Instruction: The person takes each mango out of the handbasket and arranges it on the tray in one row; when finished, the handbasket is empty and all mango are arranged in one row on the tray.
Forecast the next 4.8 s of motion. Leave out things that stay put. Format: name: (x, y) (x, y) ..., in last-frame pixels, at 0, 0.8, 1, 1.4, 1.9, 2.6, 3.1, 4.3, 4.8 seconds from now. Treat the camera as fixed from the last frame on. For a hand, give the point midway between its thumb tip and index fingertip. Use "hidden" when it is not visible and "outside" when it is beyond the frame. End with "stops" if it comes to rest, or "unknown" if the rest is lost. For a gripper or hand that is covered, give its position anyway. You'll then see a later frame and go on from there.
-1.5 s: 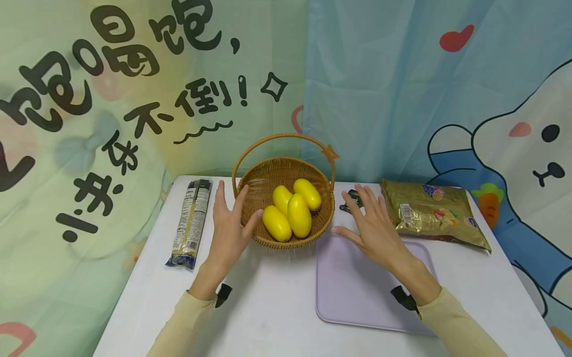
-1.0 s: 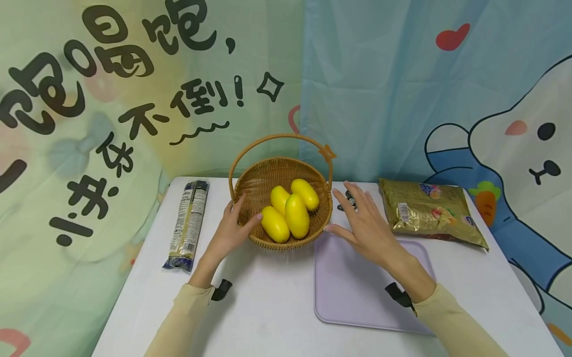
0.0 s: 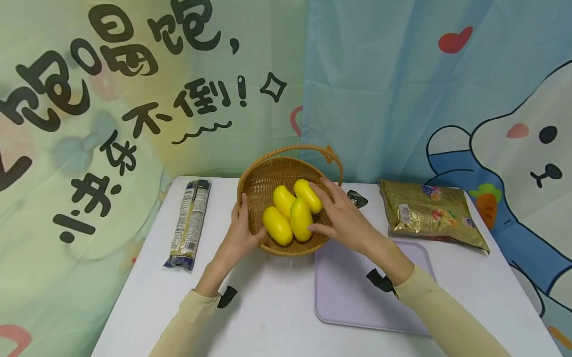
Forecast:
yellow mango: (301, 220) (301, 221) (300, 221) (298, 221) (296, 220) (315, 214) (349, 216) (336, 260) (331, 263)
right hand: (315, 205) (312, 220) (308, 221) (306, 222) (302, 220) (319, 211) (352, 214) (340, 253) (335, 255)

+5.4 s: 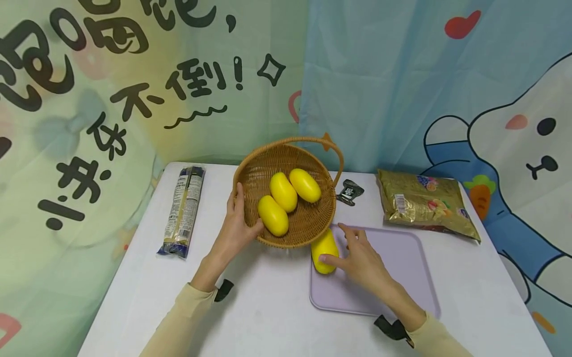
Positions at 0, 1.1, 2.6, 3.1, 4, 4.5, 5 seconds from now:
yellow mango: (305, 185) (305, 185) (301, 184) (303, 182) (326, 194) (356, 222) (352, 248)
right hand: (336, 237) (314, 189) (306, 186) (308, 183) (330, 195) (361, 220) (358, 244)

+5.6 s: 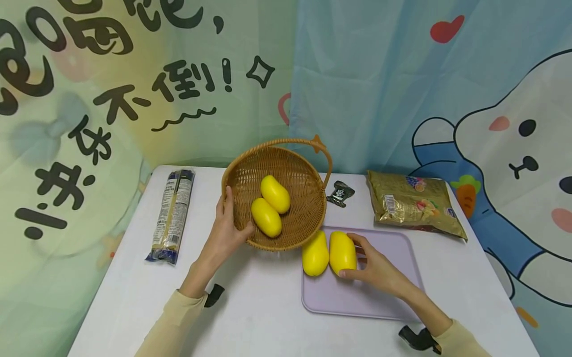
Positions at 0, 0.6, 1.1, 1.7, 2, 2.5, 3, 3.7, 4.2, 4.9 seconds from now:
right hand: (348, 250) (352, 250) (352, 251) (355, 246) (361, 233) (329, 213) (294, 188) (288, 190) (285, 192) (280, 191)

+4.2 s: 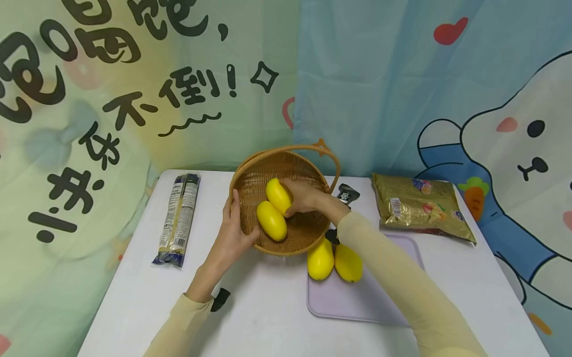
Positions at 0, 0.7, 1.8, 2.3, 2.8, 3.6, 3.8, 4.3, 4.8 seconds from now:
yellow mango: (279, 196) (276, 196) (285, 193) (320, 204) (370, 225) (380, 254) (380, 257) stops
right hand: (289, 195) (284, 195) (293, 193) (330, 204) (375, 225) (383, 251) (383, 254) stops

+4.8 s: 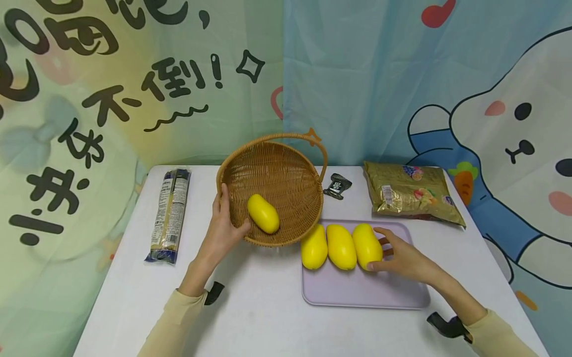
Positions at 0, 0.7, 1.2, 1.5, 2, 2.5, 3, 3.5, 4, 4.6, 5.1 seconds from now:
yellow mango: (367, 247) (360, 261) stops
yellow mango: (263, 213) (263, 213) (263, 213) (263, 213) (263, 214) (263, 213) (262, 213) (264, 208) (281, 186) (342, 185) (400, 206)
right hand: (374, 244) (361, 209) (298, 193) (279, 190) (270, 198) (267, 207) (264, 208) (266, 202) (283, 182) (343, 183) (401, 201)

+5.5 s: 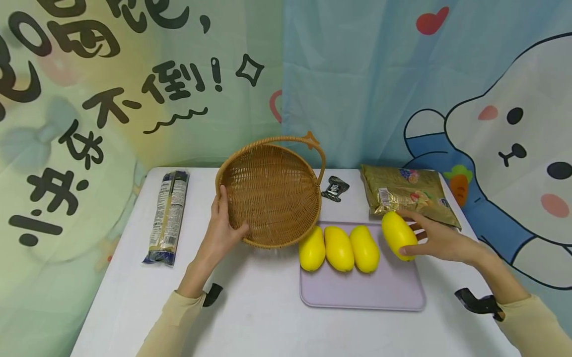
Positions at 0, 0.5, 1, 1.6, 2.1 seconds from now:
yellow mango: (399, 236) (391, 246) stops
right hand: (400, 228) (393, 239) (394, 238) (394, 237) (395, 226)

